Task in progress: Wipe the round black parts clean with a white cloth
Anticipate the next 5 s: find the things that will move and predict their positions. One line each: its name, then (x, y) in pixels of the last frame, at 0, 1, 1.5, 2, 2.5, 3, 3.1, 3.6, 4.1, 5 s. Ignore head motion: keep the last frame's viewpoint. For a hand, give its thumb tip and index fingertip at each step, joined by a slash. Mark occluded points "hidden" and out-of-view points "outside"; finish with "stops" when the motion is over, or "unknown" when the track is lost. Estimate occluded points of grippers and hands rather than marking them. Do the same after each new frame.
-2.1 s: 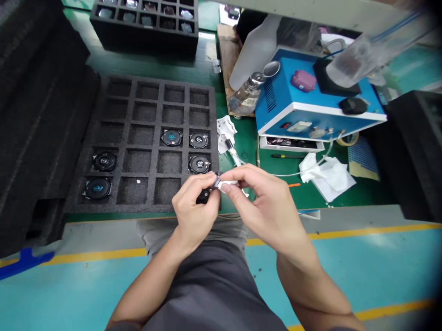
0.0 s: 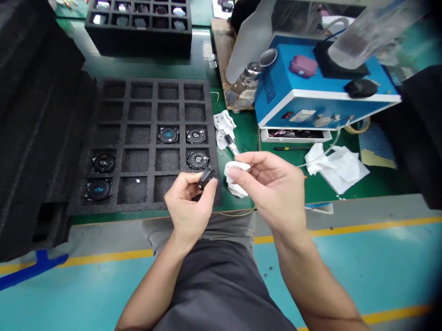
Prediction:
round black watch part: (206, 178) (203, 181) (207, 173) (207, 176) (205, 179) (201, 173) (197, 171) (201, 173) (191, 170) (185, 171)
small white cloth: (235, 172) (218, 174) (221, 178) (238, 161) (226, 166) (254, 150) (242, 157) (226, 167) (235, 160) (257, 145)
left hand: (216, 180)/(208, 180) (213, 179)/(207, 180) (215, 178)/(210, 171) (215, 180)/(208, 178) (214, 180)/(207, 179) (209, 176)/(194, 168) (205, 174)/(192, 160) (207, 175)/(194, 168) (196, 169)/(182, 165) (184, 168)/(178, 165)
right hand: (228, 170)/(234, 162) (219, 169)/(216, 170) (219, 173)/(216, 173) (236, 158)/(233, 161) (225, 159)/(222, 161) (253, 145)/(251, 148) (245, 149)/(244, 150) (227, 164)/(223, 166) (233, 162)/(231, 165) (258, 143)/(254, 141)

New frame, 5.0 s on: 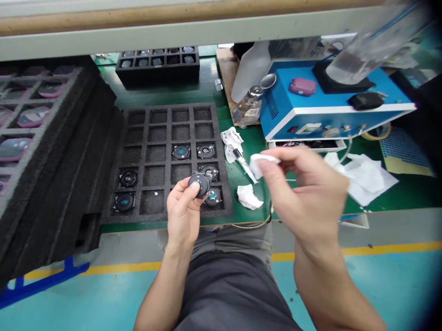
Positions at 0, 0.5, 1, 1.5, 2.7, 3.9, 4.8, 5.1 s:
round black watch part: (199, 185) (197, 184) (200, 181) (211, 179) (223, 181) (233, 190) (234, 192) (234, 193)
small white cloth: (262, 164) (233, 178) (263, 129) (357, 162) hidden hidden hidden hidden
crumpled white cloth: (249, 197) (249, 197) (249, 197) (249, 197) (249, 197) (253, 183) (249, 187) (252, 188)
left hand: (198, 183)/(193, 180) (197, 181)/(192, 179) (203, 181)/(194, 175) (215, 180)/(203, 174) (235, 183)/(221, 172) (242, 194)/(237, 185) (244, 196)/(243, 187) (243, 196)/(244, 186)
right hand: (263, 162)/(259, 160) (237, 175)/(235, 175) (260, 127)/(258, 125) (356, 167)/(356, 159) (303, 193)/(297, 194) (276, 194)/(261, 190) (270, 193)/(256, 190) (269, 192)/(254, 190)

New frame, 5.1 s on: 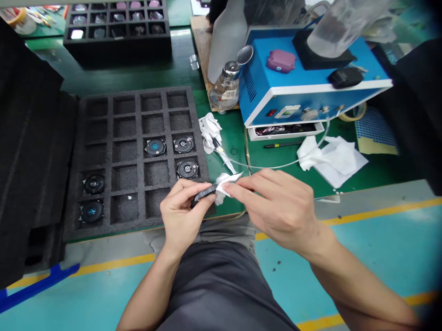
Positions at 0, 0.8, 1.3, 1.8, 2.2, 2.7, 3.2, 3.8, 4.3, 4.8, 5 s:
crumpled white cloth: (226, 185) (224, 186) (235, 187) (228, 185) (228, 183) (226, 183) (225, 186) (225, 186) (221, 183) (228, 187) (226, 188)
thin orange stick: hidden (307, 179) hidden hidden hidden (306, 190) (305, 187) (303, 183) hidden hidden hidden
left hand: (215, 195)/(214, 184) (215, 195)/(213, 184) (215, 195)/(209, 188) (210, 191)/(203, 173) (215, 196)/(207, 190) (215, 196)/(208, 191) (215, 196)/(210, 191) (216, 197)/(210, 192) (213, 195)/(203, 196) (211, 194)/(201, 196) (210, 193)/(198, 194)
right hand: (240, 190)/(225, 188) (236, 186)/(224, 187) (256, 193)/(241, 194) (250, 189)/(238, 188) (240, 193)/(225, 192) (239, 192)/(225, 191) (238, 192)/(222, 192) (232, 192)/(219, 193) (233, 196)/(218, 195) (231, 201)/(223, 197) (243, 197)/(234, 192)

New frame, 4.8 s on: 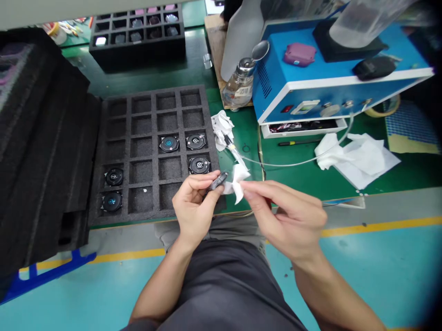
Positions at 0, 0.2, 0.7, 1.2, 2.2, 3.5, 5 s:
crumpled white cloth: (239, 180) (237, 182) (242, 186) (239, 182) (239, 180) (239, 178) (251, 178)
left hand: (222, 187)/(213, 188) (221, 186)/(209, 187) (225, 187)/(221, 179) (225, 188)/(226, 180) (226, 186)/(223, 182) (224, 188)/(226, 182) (222, 186)/(220, 179)
right hand: (242, 195)/(234, 189) (254, 191)/(245, 185) (264, 186)/(248, 185) (255, 182)/(241, 183) (259, 182)/(240, 183) (259, 180)/(242, 181) (273, 175)/(263, 175)

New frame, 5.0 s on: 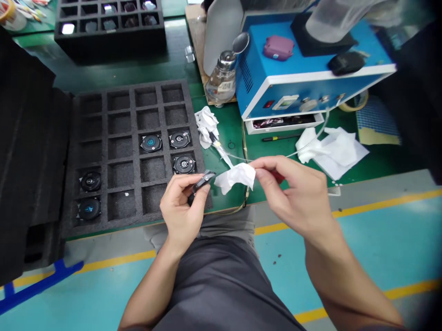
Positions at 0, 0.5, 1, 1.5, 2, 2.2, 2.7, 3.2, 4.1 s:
crumpled white cloth: (236, 177) (223, 175) (218, 181) (220, 174) (218, 175) (218, 176) (221, 178) (216, 188) (230, 185)
thin orange stick: hidden (250, 181) hidden hidden hidden hidden (279, 165) (255, 178) hidden
right hand: (257, 173)/(247, 174) (258, 184)/(250, 170) (232, 171)/(216, 167) (240, 174)/(223, 174) (237, 173)/(224, 174) (236, 174)/(222, 175) (234, 175)/(222, 178) (228, 188)/(215, 192) (248, 186)/(231, 188)

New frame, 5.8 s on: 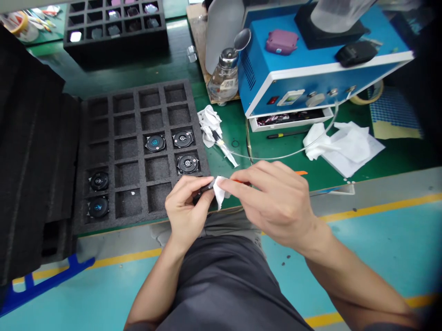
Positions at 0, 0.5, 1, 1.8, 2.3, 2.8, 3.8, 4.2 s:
crumpled white cloth: (220, 190) (218, 202) (224, 194) (221, 190) (223, 179) (221, 185) stops
right hand: (237, 183)/(221, 185) (242, 193)/(225, 198) (249, 186)/(234, 188) (238, 182)/(223, 182) (244, 181)/(227, 182) (238, 183)/(221, 183) (234, 182)/(218, 185) (233, 182)/(219, 185)

